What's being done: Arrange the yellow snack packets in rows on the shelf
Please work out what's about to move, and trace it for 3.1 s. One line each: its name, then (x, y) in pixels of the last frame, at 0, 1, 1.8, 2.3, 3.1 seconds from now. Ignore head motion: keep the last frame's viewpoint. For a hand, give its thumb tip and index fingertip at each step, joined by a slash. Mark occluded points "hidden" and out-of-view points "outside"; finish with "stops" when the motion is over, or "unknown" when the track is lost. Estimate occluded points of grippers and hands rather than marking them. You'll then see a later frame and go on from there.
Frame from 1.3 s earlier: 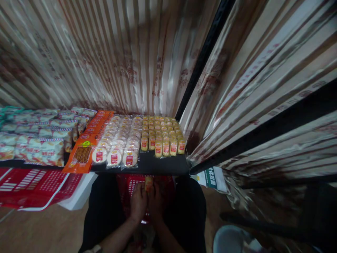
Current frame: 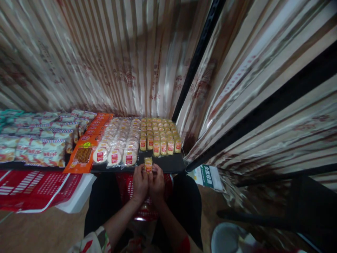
yellow snack packet with red label: (148, 165) (148, 151) (150, 148) stops
left hand: (144, 170)/(145, 166) (145, 155)/(145, 151) (146, 155)/(148, 150) stops
right hand: (152, 171)/(153, 165) (152, 159)/(151, 152) (153, 159)/(150, 153) (156, 159)/(154, 152) (155, 158)/(154, 151)

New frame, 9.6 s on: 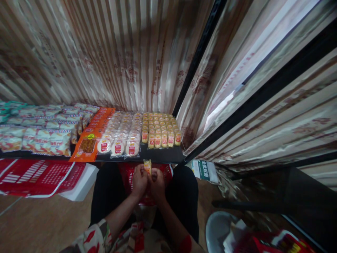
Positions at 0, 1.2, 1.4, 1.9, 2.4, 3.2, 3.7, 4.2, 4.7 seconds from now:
yellow snack packet with red label: (148, 167) (146, 151) (146, 149) (145, 147) (145, 143) stops
left hand: (143, 171)/(145, 168) (142, 156)/(144, 149) (144, 154)/(144, 146) (145, 152)/(144, 145) (145, 149)/(145, 143) (143, 152)/(146, 145) stops
right hand: (149, 174)/(150, 171) (151, 157)/(149, 150) (149, 155)/(149, 148) (147, 154)/(147, 146) (146, 152)/(146, 145) (148, 153)/(145, 146) (153, 152)/(151, 143) stops

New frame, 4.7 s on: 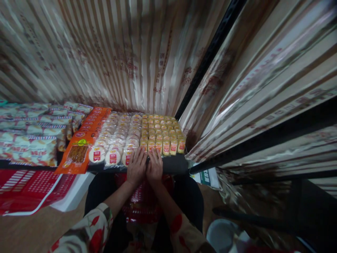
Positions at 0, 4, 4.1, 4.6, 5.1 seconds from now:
yellow snack packet with red label: hidden (146, 189) (148, 186) (148, 180) (149, 179)
left hand: (145, 161)/(147, 153) (150, 188)/(149, 189) (150, 188)/(149, 189) (148, 183)/(149, 181) (149, 180)/(147, 176)
right hand: (151, 161)/(148, 152) (154, 188)/(150, 186) (155, 187)/(151, 184) (154, 185)/(153, 177) (154, 182)/(152, 175)

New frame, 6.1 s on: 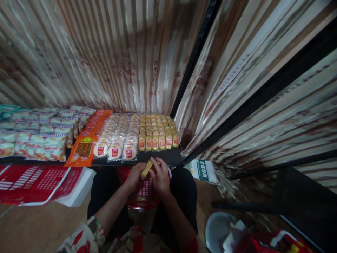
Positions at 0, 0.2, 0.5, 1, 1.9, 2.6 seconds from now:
yellow snack packet with red label: (147, 169) (145, 171) (146, 169) (148, 164) (156, 154) (174, 149)
left hand: (147, 166)/(149, 166) (146, 167)/(148, 167) (142, 162)/(147, 170) (142, 159)/(147, 167) (155, 159)/(155, 155) (170, 152)/(171, 150)
right hand: (152, 169)/(151, 159) (150, 171)/(146, 163) (149, 171)/(147, 165) (151, 167)/(150, 162) (160, 159)/(160, 154) (172, 156)/(178, 149)

